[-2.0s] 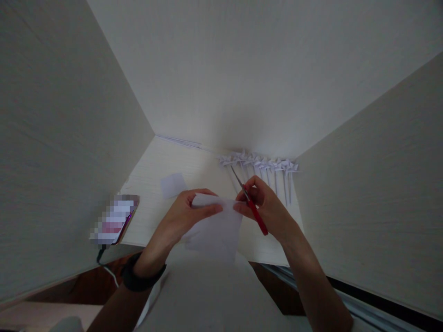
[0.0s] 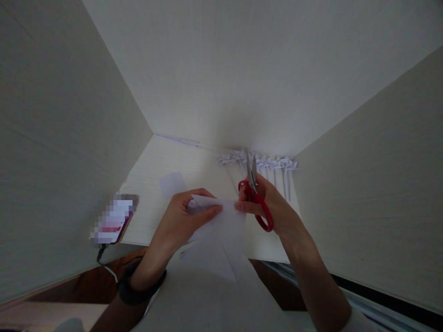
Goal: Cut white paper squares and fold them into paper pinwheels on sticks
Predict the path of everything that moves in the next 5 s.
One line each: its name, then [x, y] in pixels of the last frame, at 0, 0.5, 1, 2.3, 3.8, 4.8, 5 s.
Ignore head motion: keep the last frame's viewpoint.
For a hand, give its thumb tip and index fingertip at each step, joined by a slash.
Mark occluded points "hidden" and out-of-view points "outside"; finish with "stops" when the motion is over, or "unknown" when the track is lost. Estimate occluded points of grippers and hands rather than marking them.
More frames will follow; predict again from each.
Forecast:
white paper square for pinwheel: [218, 231] [214, 215] [222, 225] [215, 221] [217, 223] [197, 219] [199, 218]
red-handled scissors: [254, 192] [256, 196] [248, 206] [254, 199] [252, 197] [266, 213] [262, 231]
left hand: [224, 206]/[216, 209] [212, 194]/[206, 196] [219, 222]/[223, 201] [223, 208]/[217, 202] [227, 210]/[221, 205] [214, 205]/[207, 194] [216, 206]/[209, 193]
right hand: [233, 208]/[247, 192] [236, 209]/[249, 197] [231, 220]/[243, 200] [238, 217]/[244, 199] [233, 217]/[244, 194] [253, 227]/[259, 214] [246, 247]/[257, 234]

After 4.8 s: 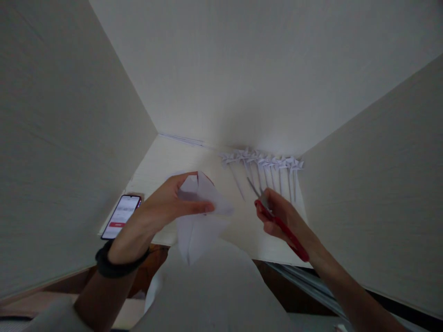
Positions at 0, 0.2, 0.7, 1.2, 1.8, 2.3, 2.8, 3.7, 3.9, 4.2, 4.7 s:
white paper square for pinwheel: [199, 218] [201, 217] [201, 218] [201, 221] [201, 221] [201, 222] [200, 205] [222, 190] [226, 188] [227, 183] [220, 186]
red-handled scissors: [270, 213] [265, 232] [264, 233] [260, 233] [258, 234] [257, 235] [263, 237] [266, 203] [263, 203] [264, 204] [263, 209]
left hand: [216, 205]/[209, 193] [218, 205]/[211, 192] [217, 207]/[208, 196] [219, 210]/[211, 195] [218, 213]/[211, 196] [217, 214]/[211, 197] [214, 194]/[205, 183] [186, 182]/[208, 177] [228, 206]/[230, 197] [231, 214]/[229, 190] unknown
right hand: [256, 227]/[263, 215] [249, 247]/[260, 235] [246, 244]/[259, 238] [245, 248]/[255, 242] [244, 248]/[255, 242] [246, 253]/[254, 245] [250, 249]/[257, 242] [238, 204]/[255, 199] [237, 203]/[255, 196] [240, 202]/[258, 195] [238, 207]/[257, 199]

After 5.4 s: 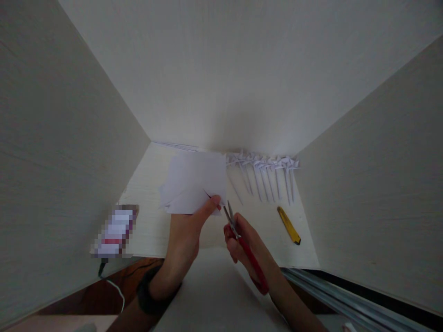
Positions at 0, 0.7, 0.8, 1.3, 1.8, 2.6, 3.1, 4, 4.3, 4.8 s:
white paper square for pinwheel: [196, 184] [202, 186] [200, 187] [206, 188] [215, 194] [207, 180] [214, 183] [228, 191] [223, 184] [206, 168]
red-handled scissors: [239, 239] [238, 235] [238, 236] [243, 234] [260, 230] [236, 244] [235, 240] [265, 231] [276, 224] [236, 237]
left hand: [218, 194]/[210, 192] [222, 201]/[215, 191] [221, 202]/[214, 192] [208, 196]/[204, 198] [207, 205]/[205, 208] [217, 195]/[212, 190] [219, 197]/[214, 195] [211, 206]/[210, 208] [214, 205]/[211, 202] [218, 193]/[213, 195]
right hand: [223, 240]/[230, 238] [223, 234]/[229, 238] [223, 235]/[229, 240] [226, 234]/[235, 239] [243, 233]/[254, 229] [223, 248]/[229, 246] [223, 240]/[224, 244] [250, 238]/[263, 234] [266, 226]/[264, 223] [218, 238]/[231, 232]

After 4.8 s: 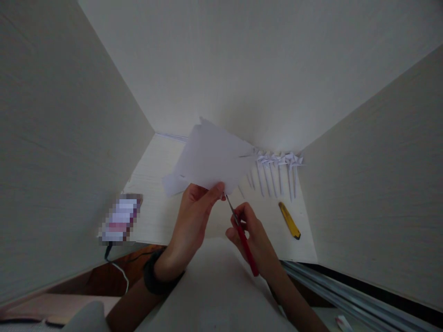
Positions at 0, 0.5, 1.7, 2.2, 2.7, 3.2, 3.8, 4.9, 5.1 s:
white paper square for pinwheel: [213, 158] [222, 163] [222, 166] [221, 166] [236, 187] [218, 165] stops
red-handled scissors: [239, 227] [243, 221] [242, 221] [241, 219] [273, 223] [263, 222] [243, 225] stops
left hand: [225, 183]/[219, 184] [230, 190]/[225, 197] [231, 189]/[226, 196] [233, 189]/[228, 186] [221, 195]/[220, 192] [224, 183]/[222, 178] [226, 182]/[221, 194] stops
right hand: [222, 227]/[235, 222] [232, 220]/[232, 223] [230, 217]/[234, 224] [227, 218]/[235, 224] [258, 230]/[271, 224] [248, 226]/[251, 225] [235, 223]/[234, 231] [232, 217]/[234, 226] [233, 217]/[234, 225]

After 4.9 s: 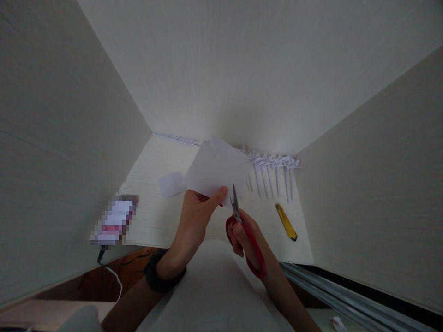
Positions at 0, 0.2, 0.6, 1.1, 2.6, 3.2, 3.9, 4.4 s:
white paper square for pinwheel: [218, 171] [217, 171] [207, 167] [218, 174] [225, 185] [227, 191] [227, 190] [231, 193]
left hand: [227, 186]/[223, 196] [226, 187]/[223, 198] [219, 181]/[216, 181] [225, 190]/[221, 184] [231, 202]/[230, 195] [233, 202]/[235, 196] [238, 202]/[236, 203] [233, 200]/[229, 193]
right hand: [232, 221]/[233, 229] [233, 221]/[233, 228] [229, 225]/[237, 223] [235, 218]/[238, 212] [248, 209]/[245, 214] [240, 200]/[240, 206] [240, 195]/[241, 203] [266, 193]/[264, 188]

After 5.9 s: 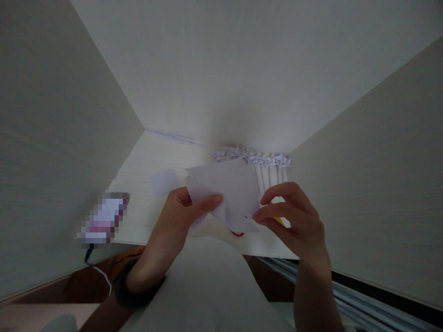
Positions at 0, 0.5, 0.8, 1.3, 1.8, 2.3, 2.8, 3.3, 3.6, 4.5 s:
left hand: [221, 195]/[220, 192] [222, 200]/[223, 205] [222, 201]/[223, 203] [224, 203]/[225, 196] [222, 200]/[221, 195] [227, 202]/[224, 195] [221, 200]/[221, 193] [218, 200]/[219, 196] [218, 201]/[223, 196] [212, 198]/[215, 197]
right hand: [259, 214]/[255, 219] [233, 201]/[234, 208] [227, 201]/[226, 202] [229, 193]/[228, 200] [228, 195]/[235, 190] [227, 193]/[231, 193] [251, 175]/[248, 175] [240, 173]/[246, 171] [241, 173]/[243, 178] [243, 179]/[241, 182]

